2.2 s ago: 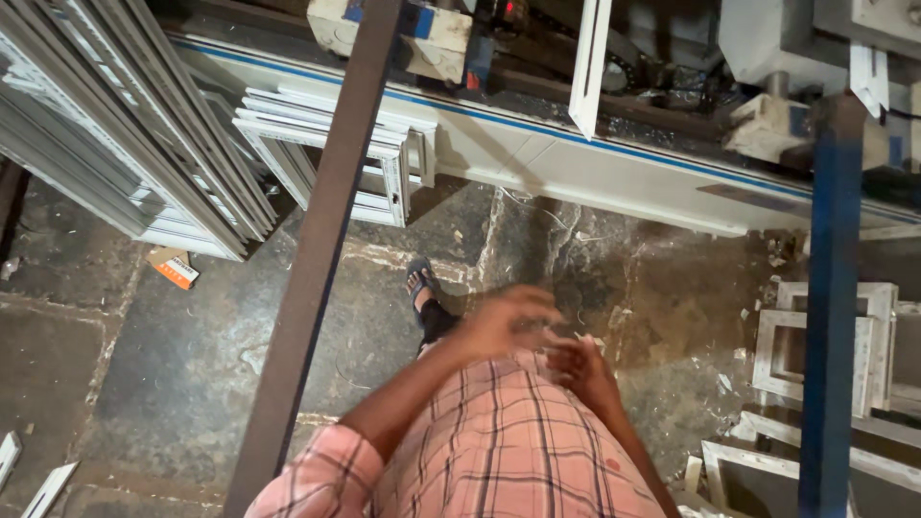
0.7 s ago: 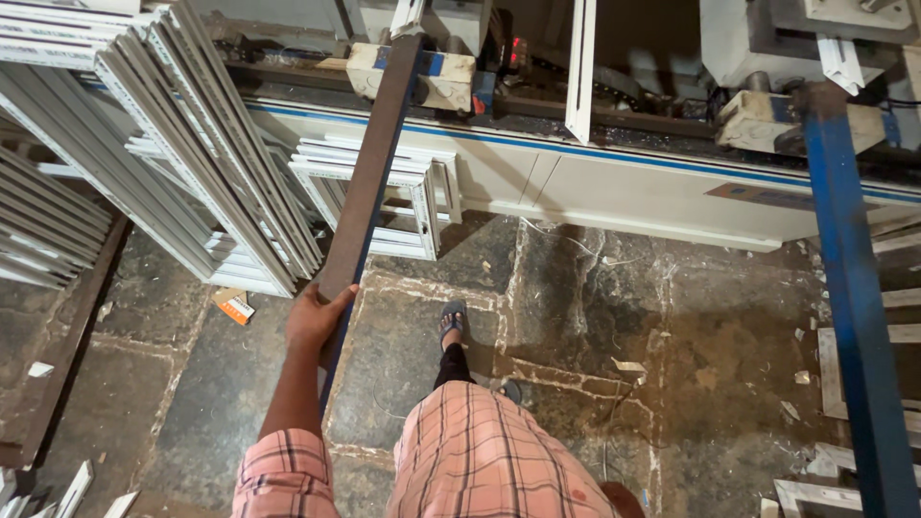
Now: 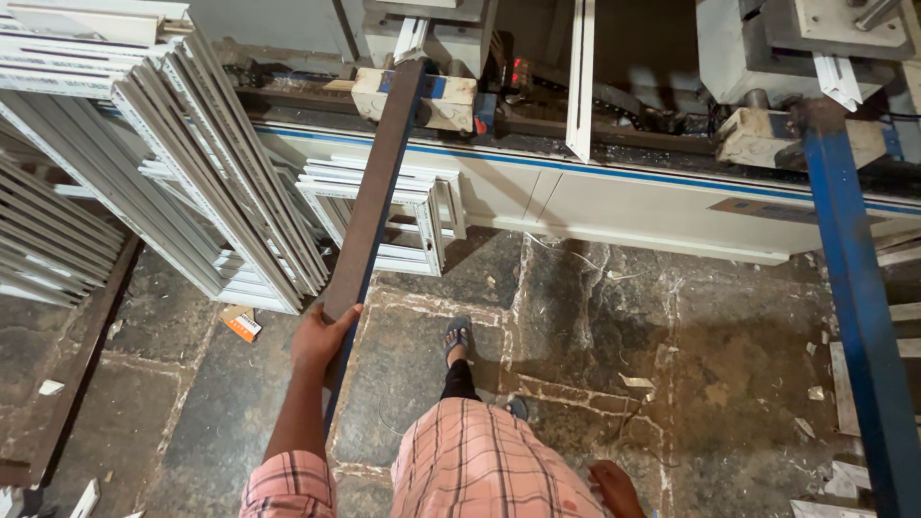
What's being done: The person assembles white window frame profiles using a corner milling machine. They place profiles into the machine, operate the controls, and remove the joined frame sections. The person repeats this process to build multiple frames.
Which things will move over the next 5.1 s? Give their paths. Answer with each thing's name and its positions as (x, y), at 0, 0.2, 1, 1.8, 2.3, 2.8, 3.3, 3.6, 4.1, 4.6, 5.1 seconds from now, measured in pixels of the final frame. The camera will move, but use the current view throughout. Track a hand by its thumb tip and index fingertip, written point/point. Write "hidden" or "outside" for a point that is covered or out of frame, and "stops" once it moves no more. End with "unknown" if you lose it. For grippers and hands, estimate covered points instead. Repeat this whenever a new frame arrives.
left hand: (360, 310)/(318, 303) (359, 310)/(319, 304) (360, 309)/(320, 305) (359, 310)/(319, 304) (358, 311)/(317, 303) (359, 309)/(324, 298) (361, 309)/(321, 302) (360, 308)/(320, 301) (359, 306)/(325, 297) (508, 234)/(509, 214) (594, 142)/(616, 129)
right hand: (580, 444)/(578, 451) (580, 448)/(577, 454) (576, 442)/(572, 449) (567, 434)/(565, 438) (570, 431)/(566, 438) (572, 438)/(569, 446) (576, 439)/(572, 448) (576, 438)/(572, 449) (571, 426)/(568, 427) (562, 262)/(558, 261) (567, 181)/(566, 171)

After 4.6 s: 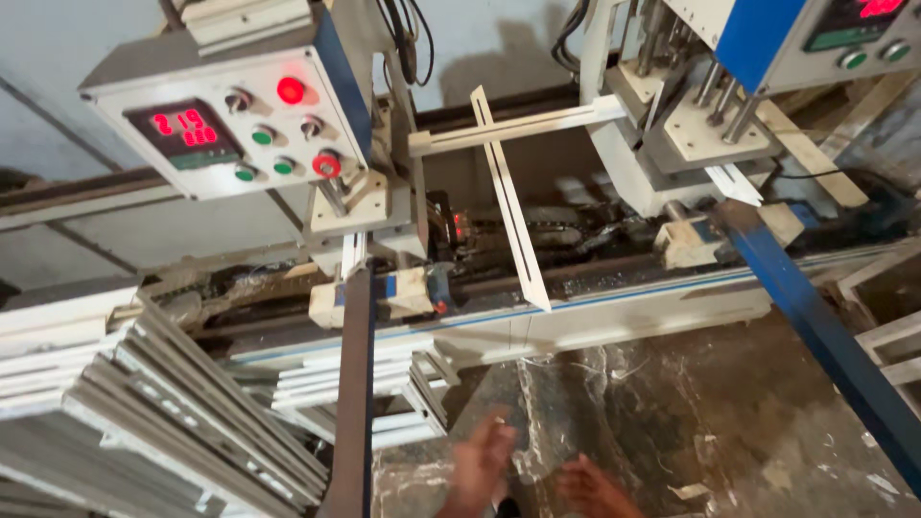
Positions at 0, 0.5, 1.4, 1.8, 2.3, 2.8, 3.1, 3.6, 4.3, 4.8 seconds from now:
left hand: (501, 441)/(496, 416) (554, 363)/(568, 338) (628, 365)/(646, 332) (610, 308)/(611, 280) (608, 315)/(619, 329) (617, 284)/(641, 301) (645, 301)/(648, 309) (642, 283)/(655, 309) (631, 285)/(662, 302) (644, 282)/(652, 292)
right hand: (566, 449)/(561, 444) (540, 370)/(535, 352) (638, 323)/(600, 300) (638, 280)/(593, 282) (651, 288)/(632, 305) (630, 287)/(629, 318) (650, 298)/(632, 319) (650, 289)/(625, 303) (645, 286)/(646, 321) (656, 285)/(639, 304)

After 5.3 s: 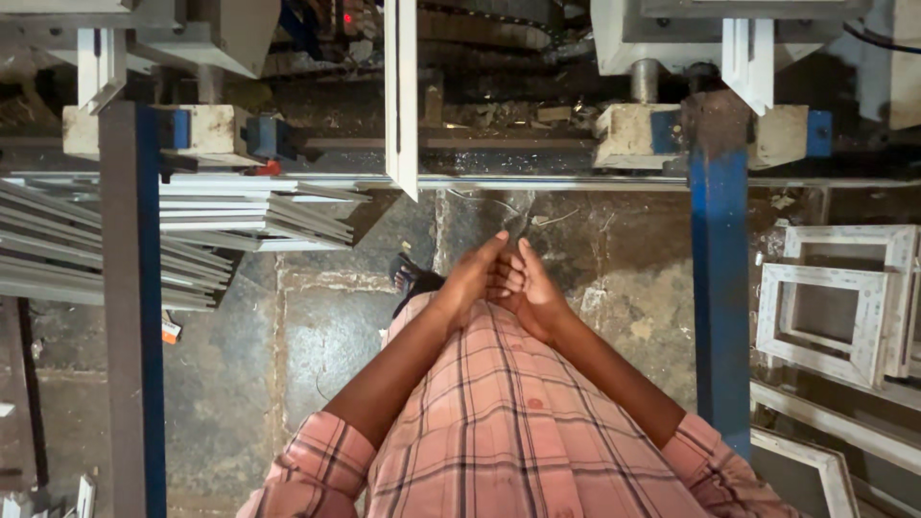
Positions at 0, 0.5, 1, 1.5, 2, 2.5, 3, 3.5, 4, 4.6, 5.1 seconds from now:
white mitred profile with black groove: (401, 58) (401, 58) outside outside outside outside outside outside (402, 3) (399, 35) (399, 35)
left hand: (503, 235)/(515, 266) (409, 170)/(424, 178) outside outside outside outside outside outside outside (553, 201)/(558, 178) (622, 336)/(634, 286)
right hand: (526, 240)/(498, 258) (520, 223)/(506, 233) (552, 201)/(549, 205) (502, 180)/(501, 183) (509, 180)/(508, 186) (510, 196)/(510, 199) (511, 192)/(512, 195) (520, 203)/(520, 208) (518, 204)/(519, 206) (563, 209)/(552, 213) (559, 261)/(535, 245)

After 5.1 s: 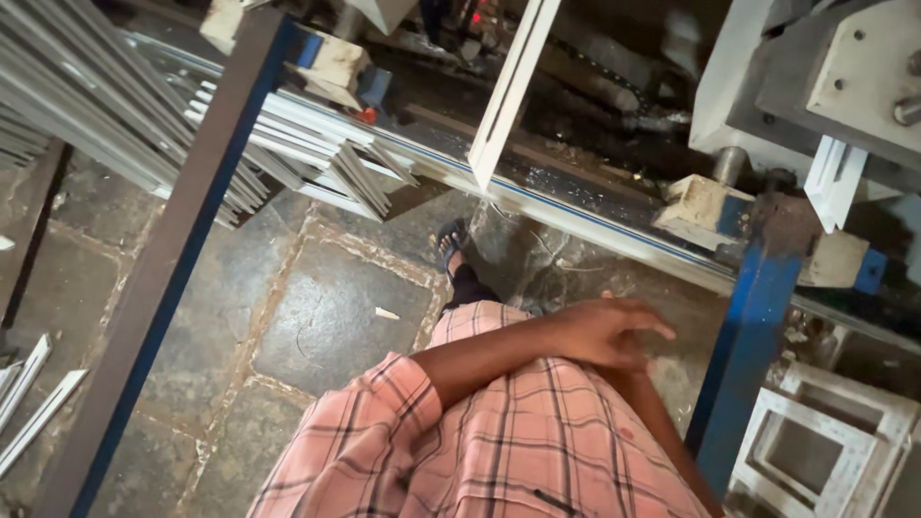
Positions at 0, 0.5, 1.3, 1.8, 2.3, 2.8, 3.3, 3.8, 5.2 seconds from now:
left hand: (644, 374)/(669, 334) (591, 331)/(597, 303) (394, 118)/(388, 119) (390, 94)/(385, 96) (389, 98)/(387, 101) (396, 108)/(396, 109) (429, 68)/(432, 69) (441, 109)/(448, 108) (403, 76)/(395, 62)
right hand: (606, 288)/(586, 268) (544, 297)/(533, 291) (589, 284)/(579, 287) (556, 249)/(553, 251) (543, 248)/(541, 251) (536, 253)/(534, 256) (530, 257)/(527, 262) (525, 257)/(523, 262) (536, 268)/(535, 270)

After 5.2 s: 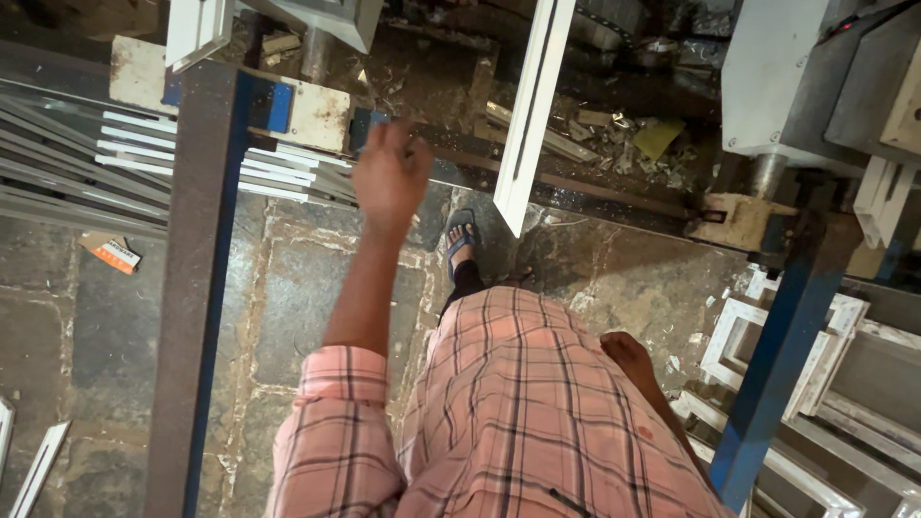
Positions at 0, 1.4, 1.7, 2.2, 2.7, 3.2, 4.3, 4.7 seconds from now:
left hand: (421, 142)/(408, 124) (400, 129)/(385, 100) (453, 142)/(437, 119) (551, 221)/(558, 235) (749, 442)/(775, 412) (769, 483)/(780, 442) (718, 436)/(716, 382) (651, 403)/(650, 330)
right hand: (593, 323)/(589, 321) (592, 319)/(588, 322) (597, 316)/(592, 316) (634, 321)/(625, 321) (730, 349)/(661, 330) (673, 378)/(622, 382) (653, 364)/(611, 354) (591, 325)/(558, 315)

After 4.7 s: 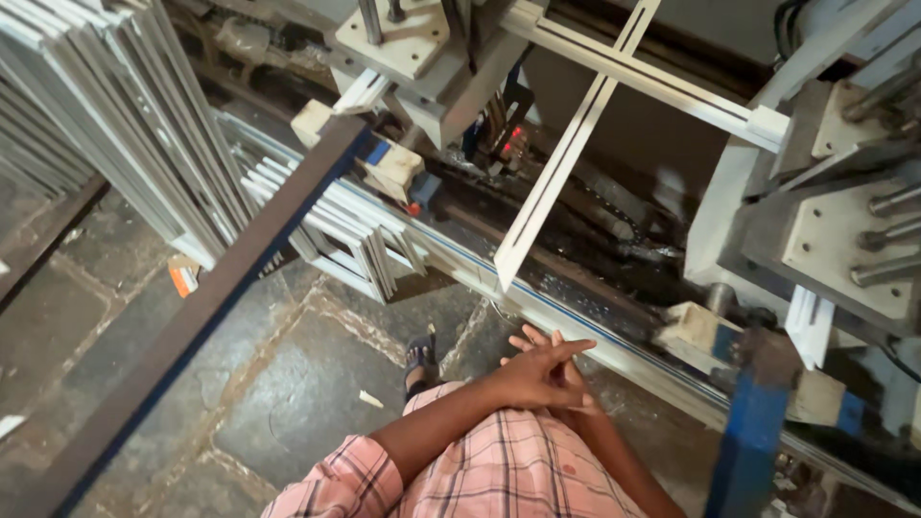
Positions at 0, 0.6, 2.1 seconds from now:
left hand: (578, 404)/(587, 342) (392, 215)/(393, 223) (406, 182)/(413, 190)
right hand: (542, 334)/(519, 329) (500, 326)/(486, 331) (569, 57)/(594, 32)

